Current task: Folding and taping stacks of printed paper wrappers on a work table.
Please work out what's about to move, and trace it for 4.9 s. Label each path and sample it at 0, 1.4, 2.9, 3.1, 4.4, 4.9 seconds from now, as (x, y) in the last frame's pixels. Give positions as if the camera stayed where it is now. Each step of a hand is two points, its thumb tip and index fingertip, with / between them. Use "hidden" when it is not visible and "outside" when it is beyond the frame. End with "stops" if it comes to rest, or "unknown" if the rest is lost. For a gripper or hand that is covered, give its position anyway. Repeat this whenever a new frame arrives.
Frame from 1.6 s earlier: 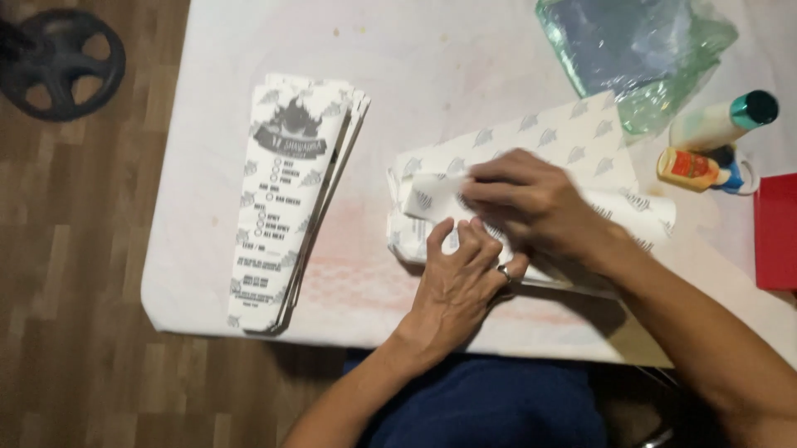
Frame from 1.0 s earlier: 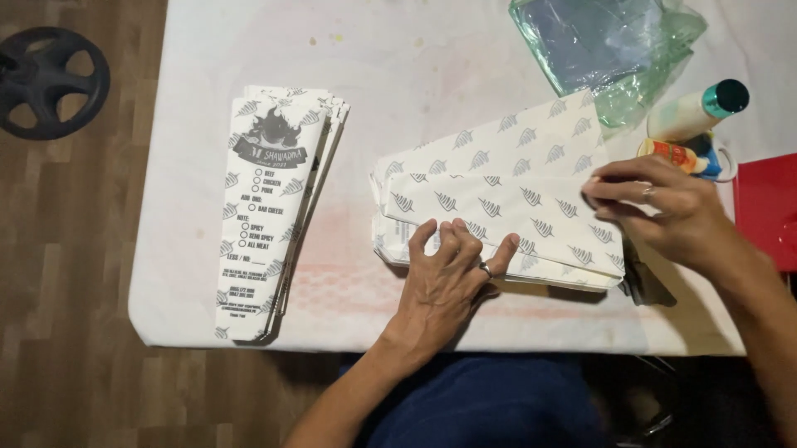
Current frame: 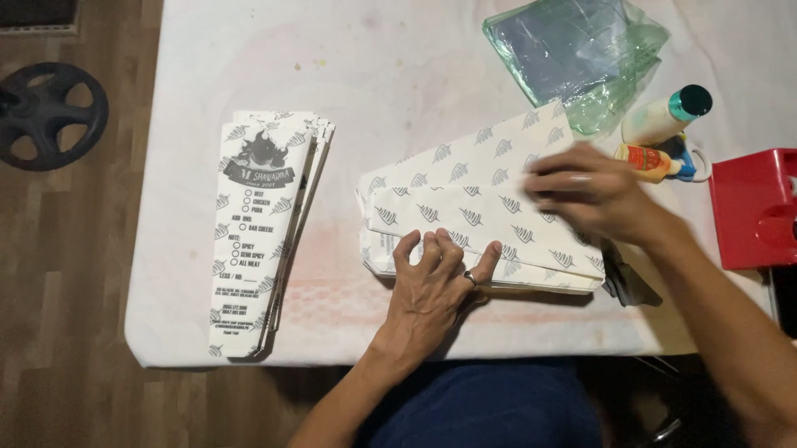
printed paper wrapper: (488, 228) (367, 159) (262, 235) stops
printed paper wrapper: (486, 156) (486, 156) (487, 212) stops
left hand: (490, 296)/(497, 245) (301, 197)/(296, 167) (397, 259)/(383, 245) (448, 277)/(448, 257) (450, 269)/(444, 259) (453, 262)/(445, 264)
right hand: (537, 206)/(530, 188) (618, 220)/(635, 194) (513, 278)/(516, 268) (515, 279)/(514, 270) (515, 274)/(510, 268) (474, 275)/(476, 275)

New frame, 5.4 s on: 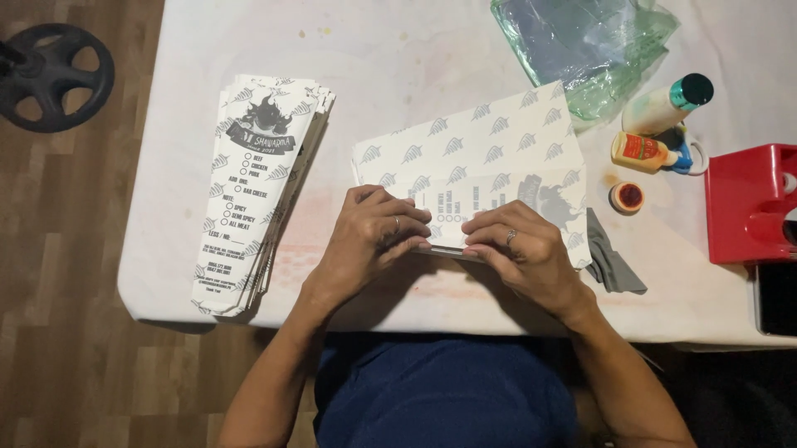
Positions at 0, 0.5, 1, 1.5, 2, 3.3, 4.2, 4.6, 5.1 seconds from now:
left hand: (433, 242)/(426, 235) (433, 245)/(424, 235) (433, 247)/(422, 233) (422, 240)/(420, 234) (386, 226)/(374, 229) (406, 236)/(411, 227) (433, 304)/(464, 237) (440, 310)/(476, 234) (434, 304)/(467, 237)
right hand: (464, 245)/(467, 245) (462, 247)/(466, 242) (464, 237)/(467, 242) (440, 243)/(440, 242) (442, 240)/(443, 240) (451, 229)/(462, 227) (497, 242)/(509, 238) (507, 236)/(514, 235) (546, 237)/(570, 237)

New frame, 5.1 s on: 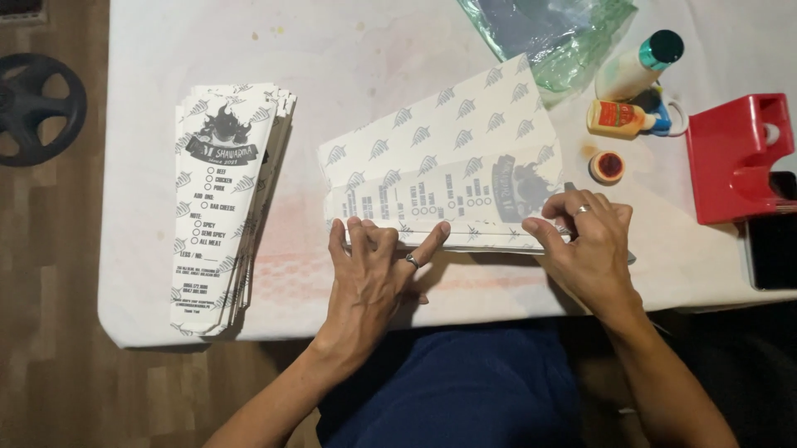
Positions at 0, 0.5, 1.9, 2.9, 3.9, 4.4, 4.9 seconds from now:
small round orange jar: (606, 167) (605, 169) hidden (390, 221) (296, 209) (289, 218) (298, 220)
left hand: (418, 300)/(440, 229) (424, 298)/(444, 225) (425, 292)/(442, 225) (438, 294)/(406, 217) (306, 210)/(295, 203) (298, 220)/(287, 213) (423, 265)/(429, 249)
right hand: (522, 220)/(546, 217) (587, 174)/(609, 172) (485, 254)/(479, 231) (390, 236)/(384, 190) (445, 240)/(441, 234) (447, 247)/(444, 234) (449, 227)/(448, 229)

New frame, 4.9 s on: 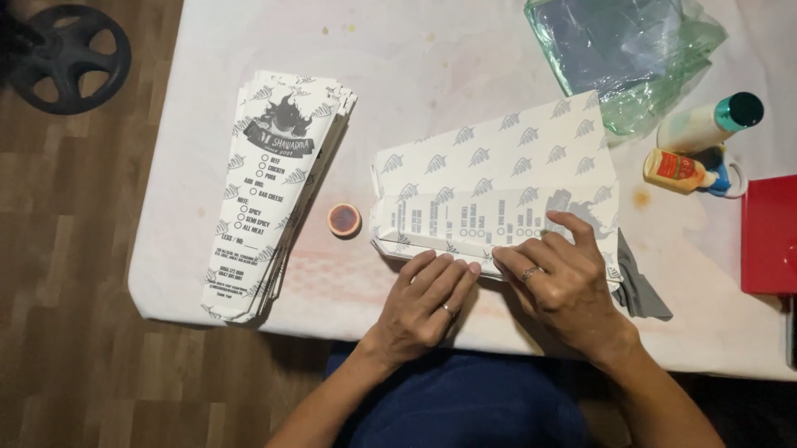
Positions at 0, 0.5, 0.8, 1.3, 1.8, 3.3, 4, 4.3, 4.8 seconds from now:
printed paper wrapper: (498, 193) (501, 178) (502, 185) (498, 199) (503, 217) (507, 225) (511, 231) (508, 232) (507, 224)
left hand: (469, 287)/(479, 272) (493, 276)/(488, 234) (499, 276)/(483, 234) (498, 272)/(482, 233) (466, 254)/(466, 236) (442, 230)/(448, 230) (452, 226)/(451, 247) (462, 237)/(454, 264) (513, 307)/(509, 240)
right hand: (501, 253)/(499, 255) (496, 237)/(501, 240) (508, 110)/(508, 96) (514, 192)/(514, 185) (496, 232)/(499, 237) (550, 254)/(557, 252) (583, 278)/(577, 271) (570, 276)/(558, 264) (541, 270)/(541, 251)

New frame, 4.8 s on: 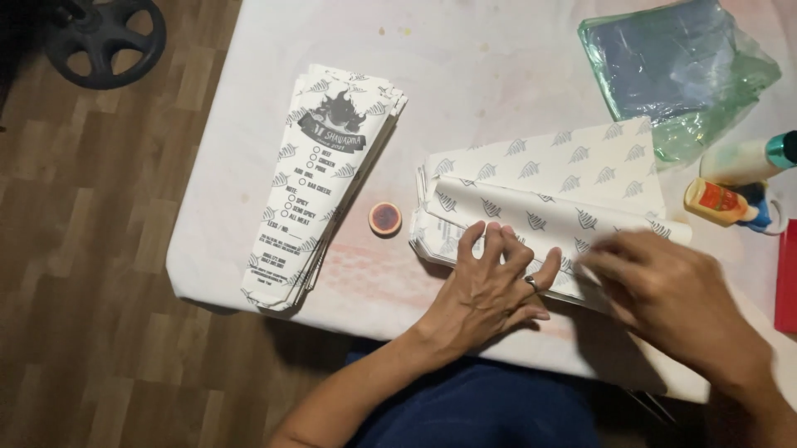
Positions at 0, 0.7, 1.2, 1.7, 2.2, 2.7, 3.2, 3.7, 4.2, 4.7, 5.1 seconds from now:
printed paper wrapper: (552, 234) (551, 235) (559, 233) (551, 244) (561, 234) (547, 247) (557, 246) (559, 247) (316, 165) (326, 176) (323, 178)
small round orange jar: (385, 219) hidden hidden (645, 225) hidden hidden hidden (700, 249) (709, 250) (728, 253) (728, 253)
left hand: (549, 317)/(555, 249) (515, 288)/(532, 286) (521, 289)/(543, 280) (517, 281)/(558, 259) (491, 278)/(542, 265) (491, 282)/(557, 258) (554, 304)/(559, 255) (517, 244)/(500, 270) (248, 206)/(268, 191) (336, 233)/(290, 195) (349, 236)/(290, 188)
right hand: (584, 282)/(584, 264) (537, 237)/(509, 199) (428, 202)/(423, 182) (653, 246)/(648, 220) (466, 206)/(457, 192) (529, 223)/(516, 202) (616, 215)/(612, 198) (685, 257)/(700, 234) (691, 249)/(717, 230) (573, 288)/(572, 279) (563, 287)/(569, 277)

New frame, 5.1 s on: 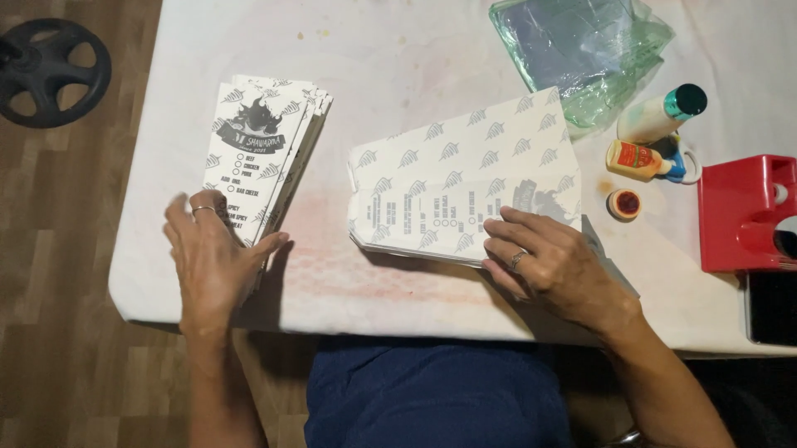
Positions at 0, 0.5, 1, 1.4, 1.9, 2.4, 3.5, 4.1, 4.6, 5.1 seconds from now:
left hand: (280, 237)/(215, 198) (415, 248)/(416, 231) (415, 244)/(413, 232) (421, 250)/(416, 233) (418, 247)/(415, 233) (419, 242)/(415, 232) (382, 240)/(377, 239) (379, 227)/(364, 235) (381, 227)/(363, 237) (396, 252)/(399, 240)
right hand: (483, 258)/(488, 248) (485, 254)/(485, 251) (486, 253)/(486, 251) (489, 253)/(486, 251) (490, 253)/(484, 250) (491, 256)/(484, 250) (449, 252)/(450, 253) (454, 242)/(458, 241) stops

